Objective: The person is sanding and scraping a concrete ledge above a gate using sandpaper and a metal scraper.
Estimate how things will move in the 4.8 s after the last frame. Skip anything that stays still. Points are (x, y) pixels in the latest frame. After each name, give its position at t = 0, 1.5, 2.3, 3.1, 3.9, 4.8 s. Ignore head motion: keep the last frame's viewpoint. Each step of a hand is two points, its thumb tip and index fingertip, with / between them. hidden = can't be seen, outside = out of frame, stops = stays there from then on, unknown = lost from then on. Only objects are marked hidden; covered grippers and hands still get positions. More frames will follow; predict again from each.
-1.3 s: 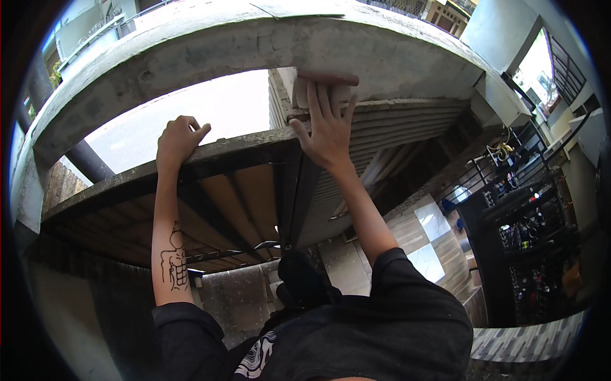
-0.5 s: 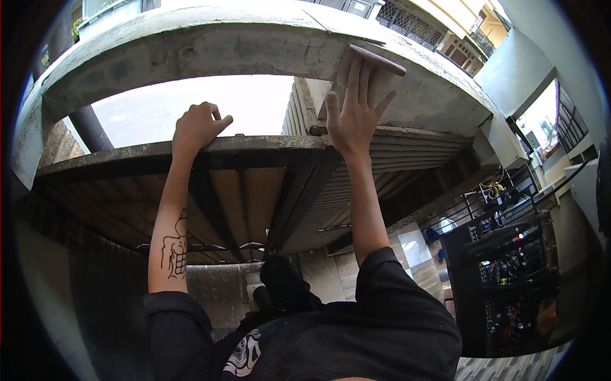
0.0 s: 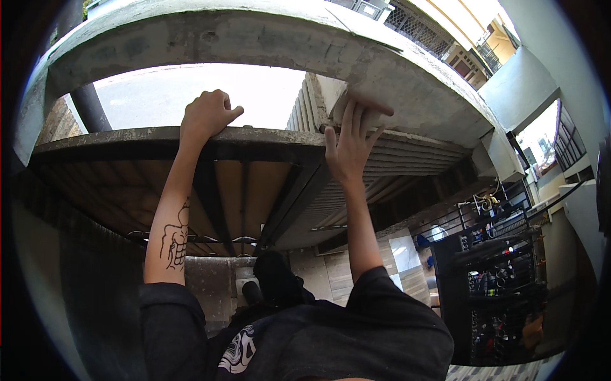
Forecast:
reddish-brown sandpaper: (365, 106) (365, 105) (382, 73) (377, 76) (343, 281) (348, 261)
left hand: (238, 110)/(222, 114) (238, 109)/(221, 113) (234, 108)/(220, 111) (230, 105)/(214, 108) (228, 101)/(214, 104) (227, 101)/(212, 107)
right hand: (329, 125)/(357, 99) (327, 122)/(358, 96) (333, 95)/(367, 69) (349, 99)/(365, 73) (341, 283)/(343, 280) (351, 261)/(351, 256)

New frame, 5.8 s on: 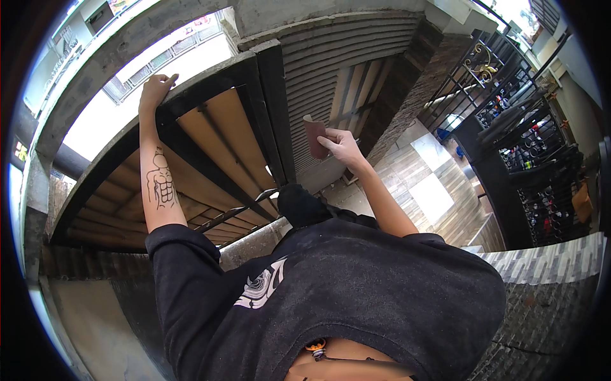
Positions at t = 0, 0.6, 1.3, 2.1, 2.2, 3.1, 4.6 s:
reddish-brown sandpaper: (316, 137) (320, 136) (289, 16) (250, 6) (251, 10) stops
right hand: (319, 140)/(314, 135) (322, 138)/(318, 130) (288, 10)/(290, 5) outside/(252, 2) (249, 7)/(253, 9) (247, 10)/(252, 5) (233, 39)/outside

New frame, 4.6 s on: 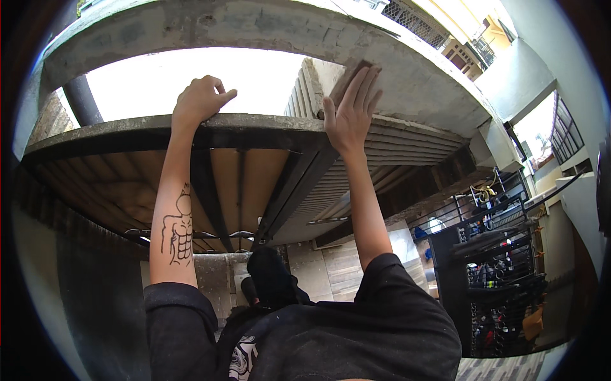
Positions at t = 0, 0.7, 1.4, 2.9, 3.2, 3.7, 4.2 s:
reddish-brown sandpaper: (353, 78) (374, 58) (435, 99) (435, 76) (437, 88) (377, 71) (423, 77)
left hand: (233, 93)/(217, 100) (228, 94)/(212, 100) (233, 93)/(216, 98) (217, 92)/(204, 99) (214, 89)/(201, 97) (212, 89)/(198, 97) (210, 88)/(196, 95)
right hand: (319, 96)/(366, 70) (350, 48)/(399, 60) (402, 80)/(434, 87) (416, 80)/(434, 66) (408, 88)/(424, 71) (385, 88)/(402, 71) (408, 93)/(424, 72)

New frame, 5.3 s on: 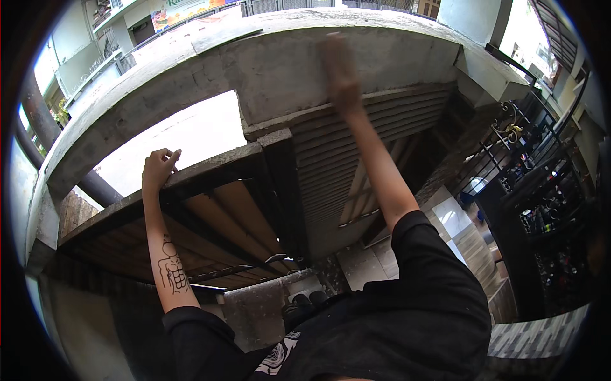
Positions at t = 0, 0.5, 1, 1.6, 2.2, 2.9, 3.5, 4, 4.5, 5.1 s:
reddish-brown sandpaper: (332, 48) (388, 57) (408, 89) (390, 147) (362, 226) (335, 247) (347, 260) (362, 265) (369, 273) (370, 258)
left hand: (180, 151)/(174, 162) (184, 149)/(178, 159) (189, 152)/(184, 161) (181, 149)/(178, 155) (311, 230)/(313, 227) (330, 243)/(333, 244) (347, 250)/(344, 244) (361, 251)/(356, 249) (366, 266)/(361, 265) (369, 255)/(370, 252)
right hand: (353, 68)/(355, 39) (372, 68)/(378, 45) (396, 97)/(412, 79) (394, 139)/(399, 126) (359, 234)/(361, 221) (337, 258)/(340, 248) (346, 265)/(353, 258) (366, 266)/(375, 263) (375, 277)/(376, 272) (373, 264)/(375, 258)

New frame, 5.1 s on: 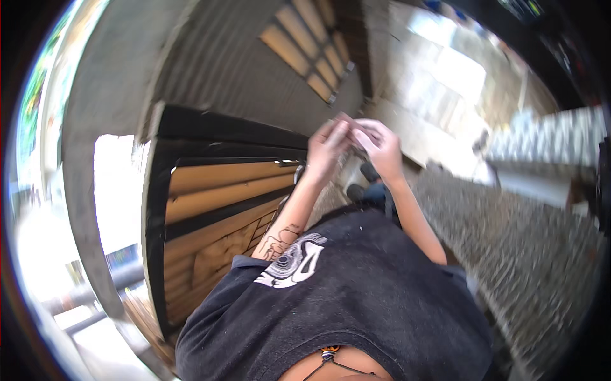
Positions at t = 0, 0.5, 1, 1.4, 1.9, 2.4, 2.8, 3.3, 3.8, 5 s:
reddish-brown sandpaper: (348, 128) (313, 115) (208, 111) (109, 83) (123, 66) hidden hidden hidden hidden hidden
left hand: (344, 126)/(347, 121) (308, 117)/(313, 103) (217, 118)/(209, 102) (115, 102)/(97, 74) (143, 90)/(130, 57) (151, 80)/(132, 47) outside (142, 98)/(122, 63) (168, 48)/(159, 14) (187, 16)/outside
right hand: (357, 132)/(356, 123) (325, 126)/(323, 116) (297, 118)/(292, 103) (325, 125)/(321, 114) (311, 125)/(305, 115) (325, 109)/(320, 112) unknown

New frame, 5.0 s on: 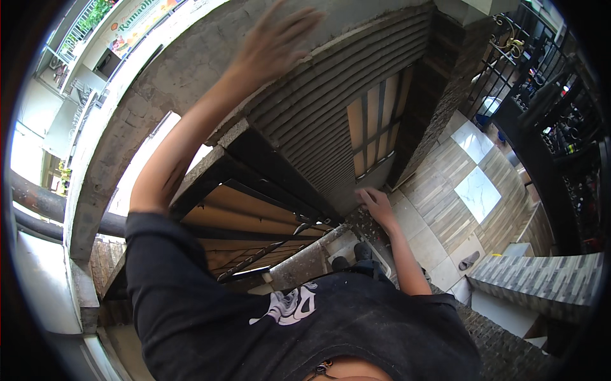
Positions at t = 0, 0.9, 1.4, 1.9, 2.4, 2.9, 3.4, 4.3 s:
left hand: (307, 51)/(321, 19) (310, 65)/(321, 37) (214, 122)/(217, 87) (326, 48)/(337, 22) (212, 108)/(210, 65) unknown
right hand: (362, 192)/(357, 192) (367, 185)/(360, 187) (379, 223)/(373, 227) (363, 186)/(354, 191) (374, 224)/(372, 230) (341, 176)/(329, 183) (329, 183)/(316, 193) (280, 194)/(268, 206)

